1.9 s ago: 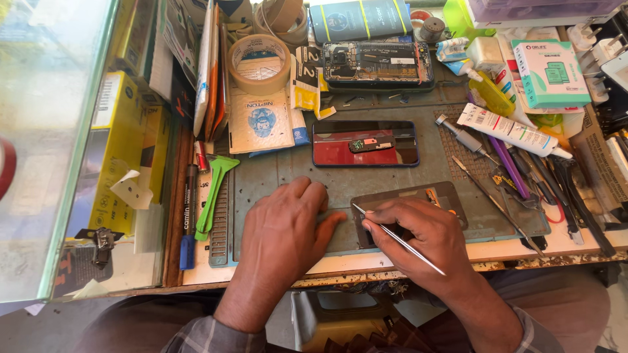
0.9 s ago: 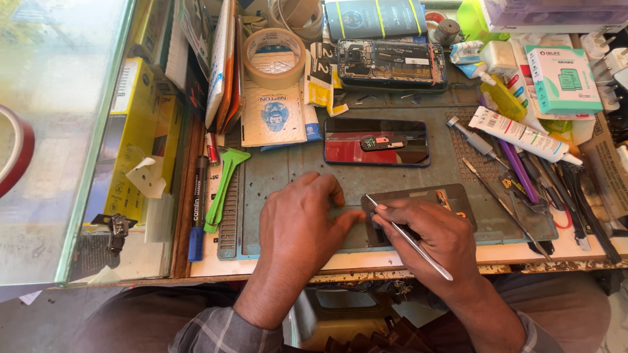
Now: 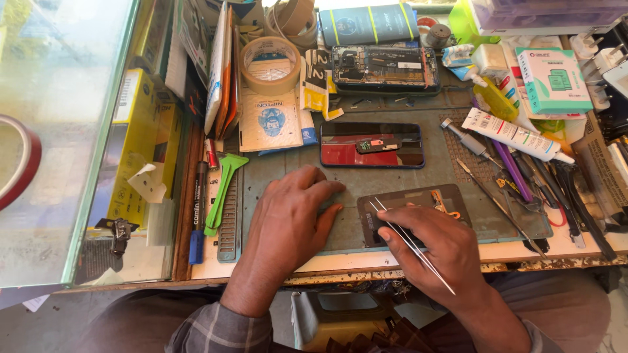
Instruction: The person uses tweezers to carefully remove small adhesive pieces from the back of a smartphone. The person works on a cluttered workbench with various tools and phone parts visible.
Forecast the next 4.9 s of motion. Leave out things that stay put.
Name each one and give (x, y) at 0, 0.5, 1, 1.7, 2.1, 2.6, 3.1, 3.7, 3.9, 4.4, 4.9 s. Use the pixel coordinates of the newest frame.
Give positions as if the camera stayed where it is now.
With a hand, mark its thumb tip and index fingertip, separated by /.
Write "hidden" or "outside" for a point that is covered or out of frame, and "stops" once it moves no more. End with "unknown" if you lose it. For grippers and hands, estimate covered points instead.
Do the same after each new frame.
metal tweezers: (413, 246) (443, 193) (446, 245) (476, 237) (470, 243) (425, 229) (420, 233) (415, 237) (408, 235) (408, 238) (417, 238)
black phone display panel with orange flex cable: (414, 216) (414, 216) (414, 216) (420, 206) stops
left hand: (337, 207)/(339, 186) (349, 229)/(339, 208) (367, 237)/(350, 199) (378, 239)/(365, 191) (374, 237)/(363, 202) (372, 236)/(362, 213) (379, 246)/(371, 228) (377, 244)/(368, 231) (377, 243)/(369, 228) (377, 242)/(366, 233) (373, 226)/(366, 218)
right hand: (384, 231)/(388, 212) (403, 202)/(398, 188) (406, 223)/(406, 200) (439, 236)/(455, 208) (435, 220)/(438, 188) (398, 220)/(400, 200) (389, 226)/(393, 211) (386, 225)/(390, 213) (386, 224)/(389, 214) (383, 224)/(389, 216) (390, 225)/(395, 214)

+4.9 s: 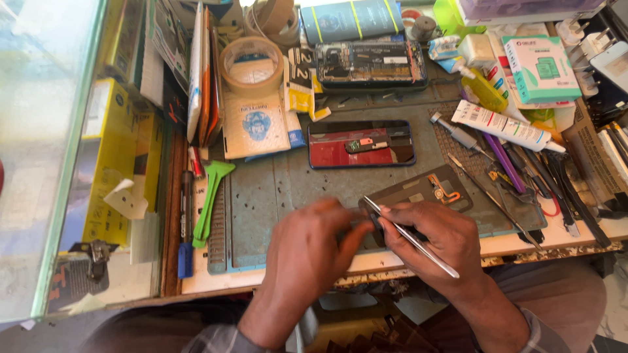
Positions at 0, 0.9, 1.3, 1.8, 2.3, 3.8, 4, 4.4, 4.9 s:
left hand: (366, 227)/(358, 219) (364, 201)/(354, 193) (344, 197)/(326, 201) (355, 227)/(352, 216) (353, 229)/(355, 215) (364, 189)/(357, 197) (369, 188)/(361, 188) (355, 176)/(350, 170) (344, 203)/(354, 197)
right hand: (383, 225)/(388, 213) (389, 222)/(397, 207) (385, 225)/(387, 212) (380, 223)/(385, 214) (378, 225)/(382, 217) (389, 222)/(396, 213) (390, 222)/(398, 213) (388, 225)/(396, 215) (393, 220)/(399, 204)

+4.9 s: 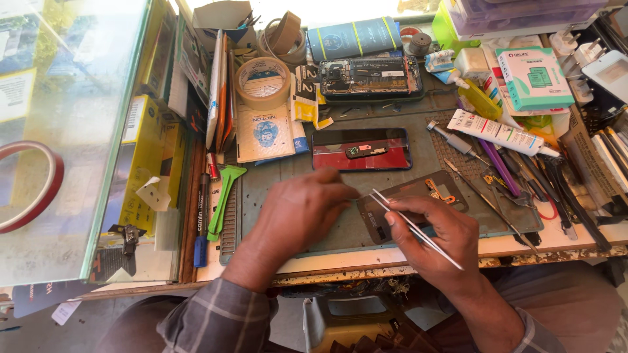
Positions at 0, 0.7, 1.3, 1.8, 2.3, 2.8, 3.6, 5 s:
metal tweezers: (417, 230) (388, 239) (441, 243) (440, 251) (445, 255) (491, 237) (439, 212) (519, 193)
black phone display panel with orange flex cable: (411, 207) (405, 205) (406, 206) (411, 201) (416, 199) (426, 183) (405, 242) (400, 216)
left hand: (343, 201)/(353, 196) (324, 227)/(329, 217) (367, 248)/(352, 205) (386, 216)/(356, 210) (382, 198)/(358, 197) (388, 204)/(385, 198) (390, 307)/(380, 273) (357, 281)/(350, 257)
right hand: (390, 218)/(395, 203) (365, 237)/(360, 217) (413, 231)/(412, 211) (412, 250)/(419, 223) (416, 252)/(424, 224) (446, 239)/(476, 204) (422, 224)/(408, 206) (476, 193)/(465, 164)

